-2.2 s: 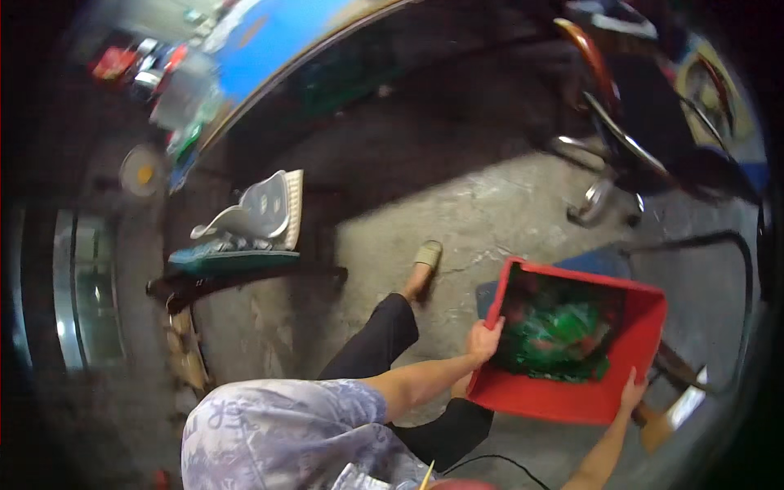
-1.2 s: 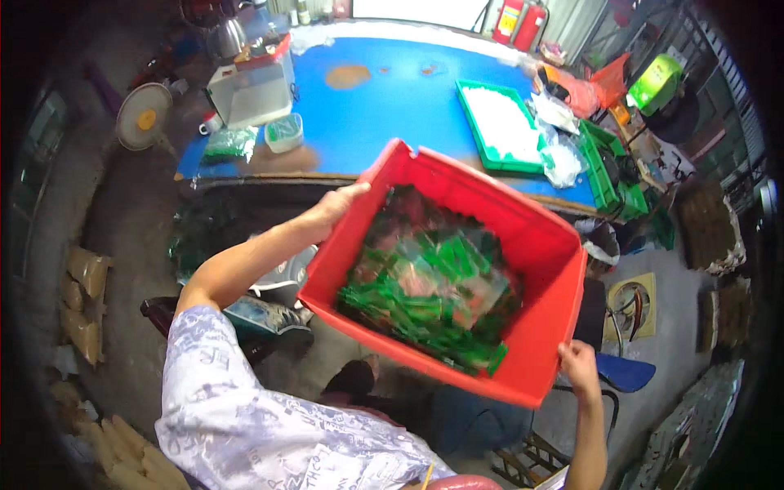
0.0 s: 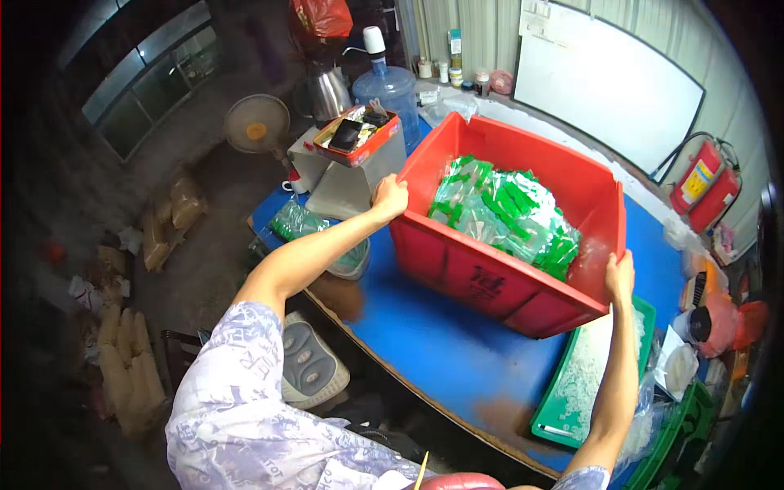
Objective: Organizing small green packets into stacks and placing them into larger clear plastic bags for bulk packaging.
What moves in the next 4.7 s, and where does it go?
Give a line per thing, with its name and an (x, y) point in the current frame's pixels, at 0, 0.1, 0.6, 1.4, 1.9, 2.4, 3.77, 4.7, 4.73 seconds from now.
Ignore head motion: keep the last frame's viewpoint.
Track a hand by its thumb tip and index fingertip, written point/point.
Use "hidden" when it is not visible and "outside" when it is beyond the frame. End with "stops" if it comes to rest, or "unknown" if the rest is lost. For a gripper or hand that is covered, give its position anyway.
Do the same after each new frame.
red plastic crate: (508, 223) (513, 210) (521, 153) (507, 144) (506, 192) (495, 193) (482, 154) (461, 109) (457, 107)
heap of green packets: (505, 218) (504, 207) (523, 157) (505, 157) (509, 190) hidden hidden (450, 229) (448, 229)
left hand: (406, 185)/(398, 184) (407, 175)/(402, 175) (446, 119)/(442, 122) (462, 149)/(460, 166) (465, 178)/(497, 195) (464, 189)/(486, 191) (429, 150)/(444, 153) (442, 145)/(458, 149) (439, 141)/(455, 145)
right hand: (612, 255)/(621, 252) (612, 240)/(622, 238) (611, 187)/(619, 196) (594, 230)/(608, 230) (565, 304)/(581, 305) (528, 315)/(526, 315) unknown

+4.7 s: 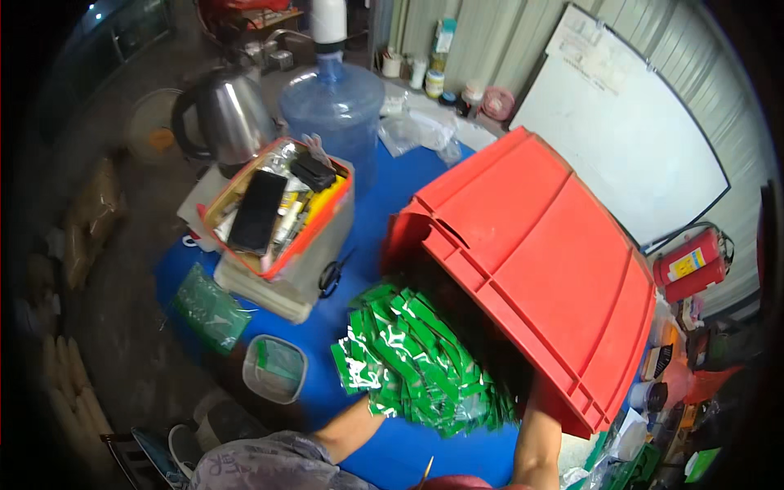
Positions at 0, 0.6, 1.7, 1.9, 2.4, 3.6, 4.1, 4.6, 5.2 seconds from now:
red plastic crate: (527, 272) (528, 416) stops
heap of green packets: (423, 360) (446, 363) (400, 397) stops
left hand: (428, 225)/(446, 220) (405, 377)/(430, 377) (339, 445)/(323, 412) (311, 459)/(304, 434) (220, 465)/(219, 459) (244, 434)/(248, 437) (280, 467)/(285, 469) (304, 468)/(307, 465) (296, 457)/(298, 449)
right hand: (468, 176)/(487, 142) (457, 312)/(480, 274) (501, 445)/(511, 426) outside outside outside outside (315, 484)/(313, 478) (318, 474)/(322, 471)

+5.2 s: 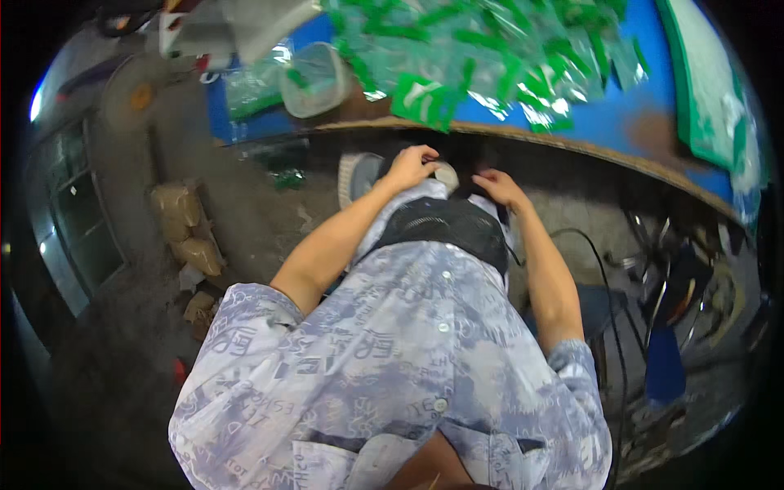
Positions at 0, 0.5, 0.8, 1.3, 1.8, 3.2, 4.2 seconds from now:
left hand: (435, 169)/(433, 160) (298, 133)/(291, 129) (290, 89)/(261, 74) (274, 82)/(249, 73) (204, 255)/(188, 233) (400, 295)/(418, 297) (402, 385)/(420, 401)
right hand: (473, 182)/(478, 181) (428, 123)/(431, 125) (349, 99)/(375, 104) (350, 103)/(365, 111) (436, 250)/(449, 250) (581, 185)/(572, 171) (481, 106)/(479, 109)

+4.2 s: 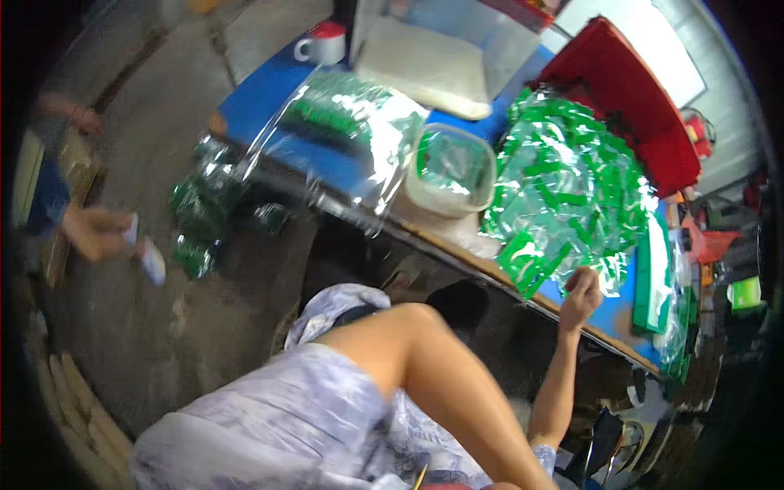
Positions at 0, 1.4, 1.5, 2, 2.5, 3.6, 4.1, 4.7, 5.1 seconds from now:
small clear plastic tub: (451, 169) (447, 172) (455, 171) (612, 221) (634, 315) stops
small stack of green-topped clear packets: (450, 159) (414, 166) (427, 167) (470, 58) (386, 115) (379, 148) (417, 168) (474, 186) (442, 174)
green-topped clear packet: hidden hidden hidden hidden (632, 272) (611, 265) (661, 259) (500, 200) hidden
left hand: outside (423, 163)/(447, 168) (431, 165)/(448, 172) (454, 63)/(461, 32) (370, 116)/(376, 119) (362, 180)/(360, 173) (407, 192)/(410, 179) (463, 177)/(482, 184) (435, 182)/(440, 177)
right hand: (587, 269)/(575, 273) (437, 208)/(452, 202) (444, 212)/(459, 205) (575, 260)/(584, 258) (621, 292)/(625, 295) (613, 267)/(618, 269) (664, 258)/(667, 258) (492, 233)/(495, 213) (506, 253)/(495, 234)

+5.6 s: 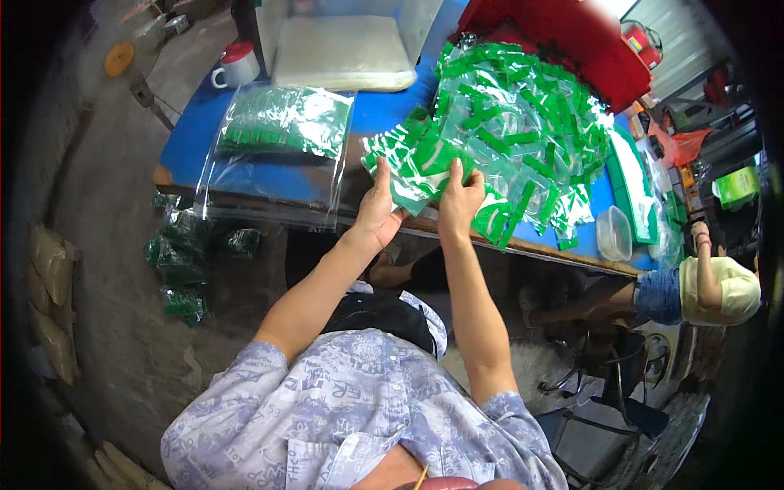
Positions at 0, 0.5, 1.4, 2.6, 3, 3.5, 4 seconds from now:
small stack of green-topped clear packets: (404, 169) (383, 180) (412, 167) (389, 188) (398, 204) (405, 222) (389, 214)
green-topped clear packet: (492, 216) (492, 216) (492, 216) (492, 216) (490, 219) (468, 182) (396, 215)
left hand: (383, 157)/(404, 162) (378, 186)/(380, 178) (316, 108)/(290, 76) (391, 217)/(395, 213) (392, 226)/(397, 223) (392, 234)/(403, 229) (391, 235)/(392, 225)
right hand: (454, 159)/(452, 168) (451, 163)/(453, 169) (410, 193)/(424, 179) (450, 197)/(469, 187) (460, 218)/(477, 213) (474, 220)/(470, 210) (422, 233)/(422, 244)

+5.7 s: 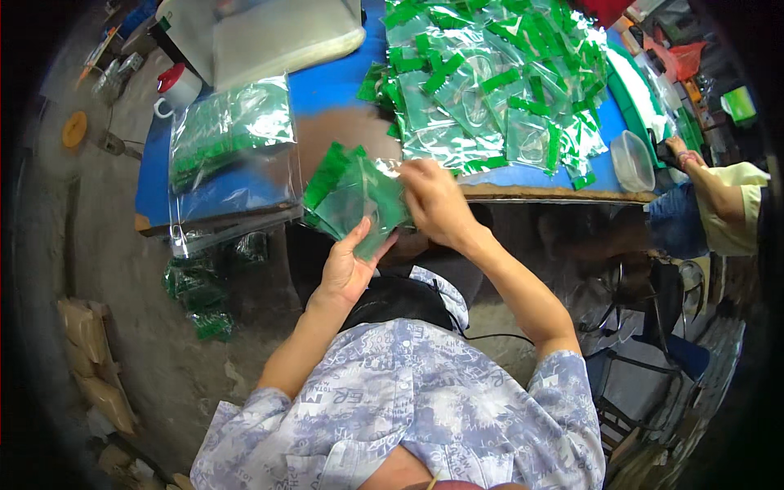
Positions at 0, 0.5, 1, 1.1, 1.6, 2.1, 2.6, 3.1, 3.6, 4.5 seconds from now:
small stack of green-topped clear packets: (353, 200) (333, 213) (300, 223) (326, 217) (285, 208) (346, 198) (334, 204) (345, 204) (345, 210) (330, 220)
green-topped clear packet: hidden (392, 184) (384, 197) (365, 218) hidden hidden hidden hidden hidden hidden
green-topped clear packet: hidden hidden (411, 147) (411, 147) (377, 171) hidden hidden hidden hidden hidden
green-topped clear packet: hidden hidden hidden hidden hidden hidden hidden (465, 135) (405, 182) hidden
left hand: (365, 222)/(368, 208) (331, 244)/(334, 218) (297, 255)/(315, 224) (317, 253)/(330, 225) (289, 251)/(287, 222) (337, 229)/(340, 206) (330, 234)/(330, 209) (348, 229)/(346, 207) (350, 248)/(350, 215) (338, 257)/(333, 226)
right hand: (407, 194)/(398, 169) (416, 206)/(405, 193) (410, 214)/(398, 207) (392, 234)/(380, 226) (371, 224)/(365, 197) (452, 167)/(454, 158) (394, 113)/(430, 82) (407, 191)/(409, 166) (418, 189)/(414, 173) (401, 189)/(390, 151)

